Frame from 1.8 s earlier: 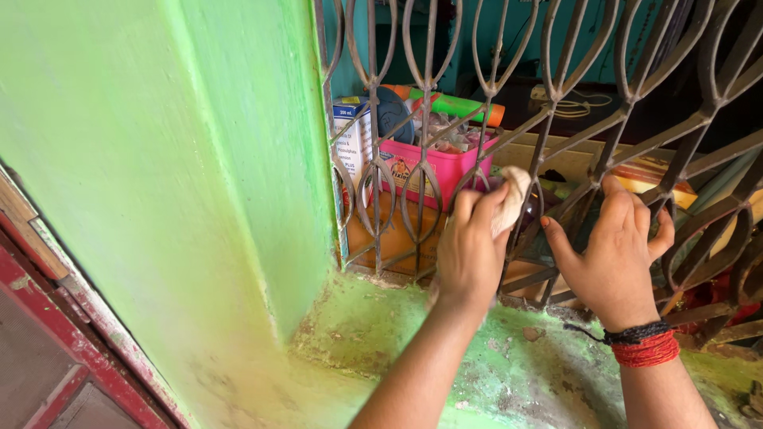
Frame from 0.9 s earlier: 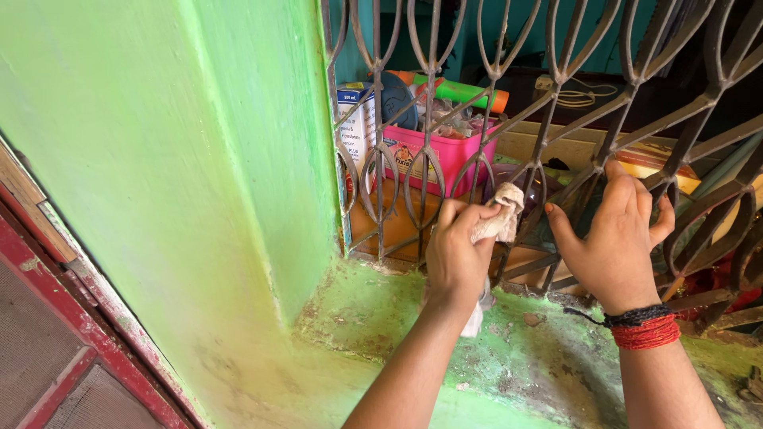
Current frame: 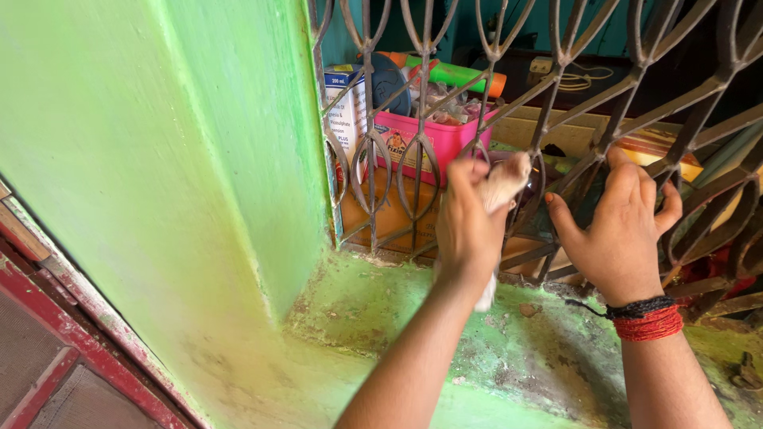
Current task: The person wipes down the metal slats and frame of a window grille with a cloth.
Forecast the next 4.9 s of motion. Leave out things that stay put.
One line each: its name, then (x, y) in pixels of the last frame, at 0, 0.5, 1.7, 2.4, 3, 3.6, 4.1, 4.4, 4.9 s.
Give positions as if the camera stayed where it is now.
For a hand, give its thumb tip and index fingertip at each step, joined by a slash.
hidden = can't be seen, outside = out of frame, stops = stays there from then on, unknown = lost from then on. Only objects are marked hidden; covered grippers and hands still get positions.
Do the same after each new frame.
beige striped cleaning cloth: (502, 188) (505, 185) (511, 205) (489, 226) (543, 224) (539, 241) (521, 273) (544, 237) (541, 260)
left hand: (509, 198)/(478, 170) (505, 194)/(484, 162) (504, 209)/(493, 198) (496, 230)/(468, 220) (473, 208)/(490, 201) (497, 169)/(463, 135) (502, 172)/(467, 146) stops
right hand: (551, 204)/(614, 155) (550, 201)/(615, 157) (554, 202)/(617, 150) (548, 207)/(619, 153) (577, 176)/(586, 155) (548, 218)/(550, 204) (537, 235)/(524, 211) (568, 202)/(550, 172) (559, 238)/(542, 199)

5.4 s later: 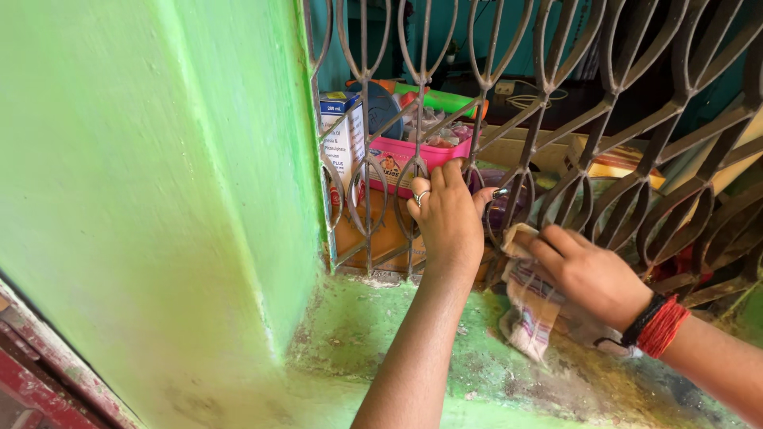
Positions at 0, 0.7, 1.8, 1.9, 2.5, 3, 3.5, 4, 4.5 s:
beige striped cleaning cloth: (535, 296) (552, 283) (544, 309) (564, 283) (563, 284) (550, 298) (545, 250) (544, 285) (532, 291)
right hand: (550, 273)/(518, 228) (554, 256)/(523, 212) (534, 272)/(507, 218) (561, 246)/(523, 195) (569, 243)/(525, 195) (555, 269)/(519, 217) (561, 218)/(533, 184) (543, 261)/(502, 208) (547, 256)/(505, 214)

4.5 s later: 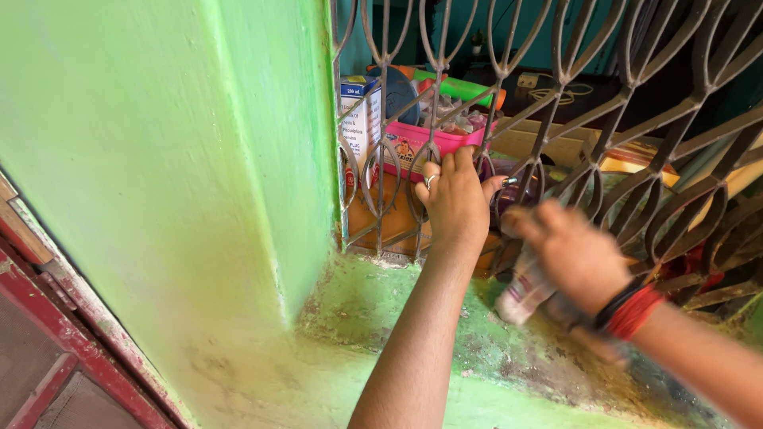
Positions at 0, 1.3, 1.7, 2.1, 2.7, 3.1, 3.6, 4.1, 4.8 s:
beige striped cleaning cloth: (536, 284) (531, 281) (530, 283) (521, 287) (544, 257) (537, 289) (518, 282) (525, 285) (586, 263)
right hand: (554, 251)/(515, 206) (545, 256)/(530, 205) (540, 259)/(525, 226) (534, 272)/(515, 227) (562, 225)/(552, 195) (564, 277)/(527, 234) (538, 264)/(514, 234) (562, 275)/(540, 248) (629, 228)/(615, 200)

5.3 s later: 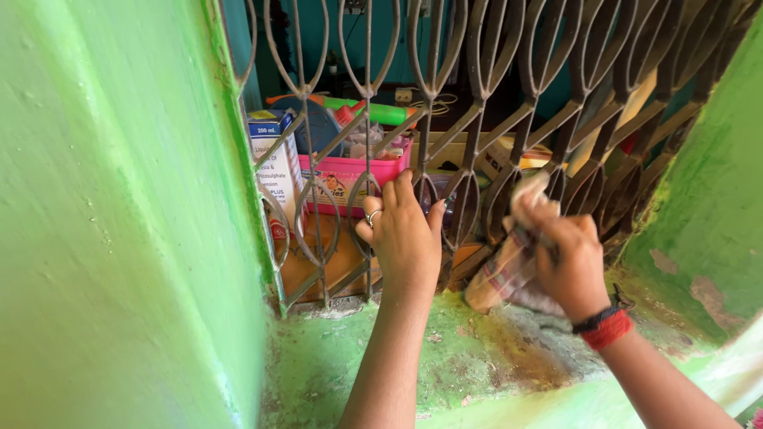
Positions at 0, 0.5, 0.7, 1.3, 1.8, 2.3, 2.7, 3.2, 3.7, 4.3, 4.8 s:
beige striped cleaning cloth: (514, 262) (521, 243) (506, 265) (442, 292) (429, 247) (427, 279) (427, 267) (430, 248) (422, 253) (423, 272) (416, 281)
left hand: (442, 205)/(409, 175) (444, 204)/(408, 173) (444, 206)/(407, 172) (487, 302)/(422, 250) (418, 196)/(405, 159) (405, 270)/(410, 216) (410, 254)/(418, 203) (417, 247)/(410, 190) (411, 252)/(402, 193) (424, 237)/(409, 177) (424, 229)/(411, 174)
right hand: (543, 239)/(532, 223) (533, 212)/(518, 191) (518, 266)/(508, 238) (473, 252)/(455, 243) (453, 178)/(474, 155) (457, 181)/(470, 166) stops

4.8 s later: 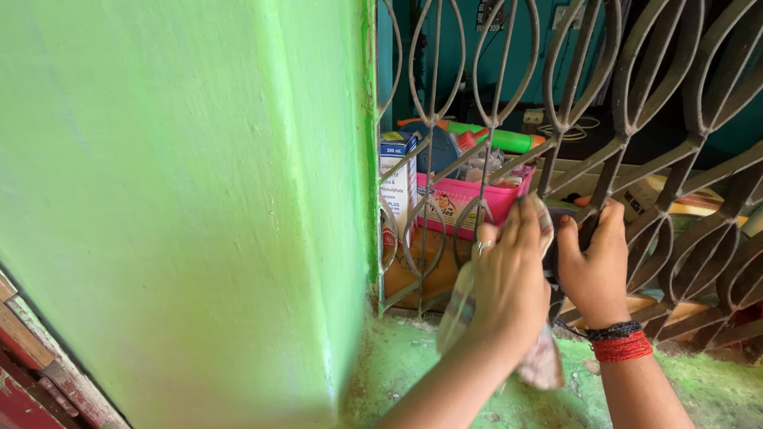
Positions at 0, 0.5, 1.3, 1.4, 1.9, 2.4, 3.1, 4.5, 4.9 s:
beige striped cleaning cloth: (507, 304) (492, 323) (525, 260) (523, 258) (524, 281) (523, 280) (525, 287) (520, 301) (548, 290)
left hand: (524, 256)/(520, 201) (513, 314)/(509, 263) (502, 282)/(482, 240) (500, 281)/(488, 243) (497, 261)/(486, 221) (490, 273)/(473, 233) (505, 237)/(456, 193) (526, 222)/(477, 200) (514, 228)/(478, 195)
right hand: (567, 220)/(587, 204) (558, 235)/(596, 197) (537, 256)/(555, 224) (540, 263)/(552, 237) (554, 266)/(557, 255) (550, 251)/(566, 246) (530, 221)/(548, 208) (559, 266)/(559, 235) (597, 240)/(598, 215)

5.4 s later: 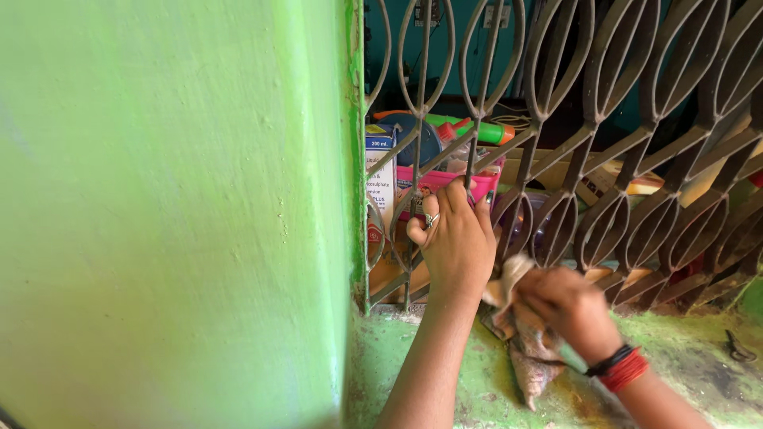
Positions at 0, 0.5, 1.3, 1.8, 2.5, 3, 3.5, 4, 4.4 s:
beige striped cleaning cloth: (522, 328) (522, 315) (522, 323) (521, 322) (546, 293) (537, 299) (544, 312) (535, 305) (532, 299)
right hand: (519, 291)/(521, 285) (520, 273)/(509, 257) (524, 288)/(512, 268) (548, 276)/(536, 261) (558, 253)/(550, 241) (539, 272)/(513, 245) (533, 270)/(524, 261) (530, 285)/(522, 278) (535, 292)/(528, 288)

